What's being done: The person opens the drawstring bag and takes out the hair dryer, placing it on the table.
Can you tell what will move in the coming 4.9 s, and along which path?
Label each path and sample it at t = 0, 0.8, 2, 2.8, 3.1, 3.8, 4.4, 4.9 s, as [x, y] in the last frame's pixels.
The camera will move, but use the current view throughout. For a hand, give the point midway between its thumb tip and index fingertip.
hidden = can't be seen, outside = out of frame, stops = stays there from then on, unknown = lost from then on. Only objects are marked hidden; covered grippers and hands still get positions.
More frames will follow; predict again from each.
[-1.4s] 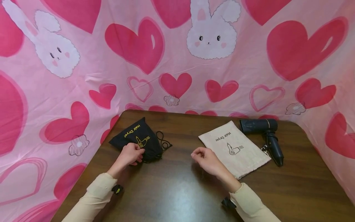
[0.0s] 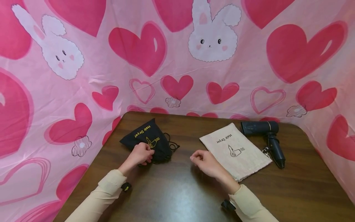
black drawstring bag with gold print: [149, 140] [155, 140] stops
left hand: [152, 155] [158, 155] [163, 166] [163, 163] stops
right hand: [191, 160] [191, 160] [184, 154] [178, 155] stops

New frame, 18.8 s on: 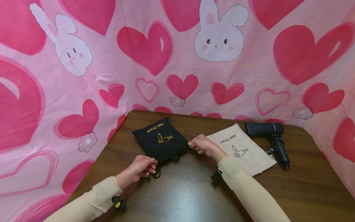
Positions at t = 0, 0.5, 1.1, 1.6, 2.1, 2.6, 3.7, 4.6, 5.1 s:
left hand: [156, 164] [156, 165] [155, 166] [156, 165] [161, 167] [162, 162] [162, 158] [161, 162] [162, 161]

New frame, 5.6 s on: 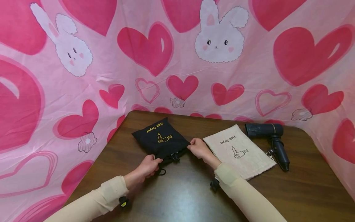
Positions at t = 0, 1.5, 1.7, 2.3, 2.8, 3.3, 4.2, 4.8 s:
left hand: [159, 164] [158, 164] [158, 163] [155, 163] [153, 164] [152, 165] [153, 167] [155, 169]

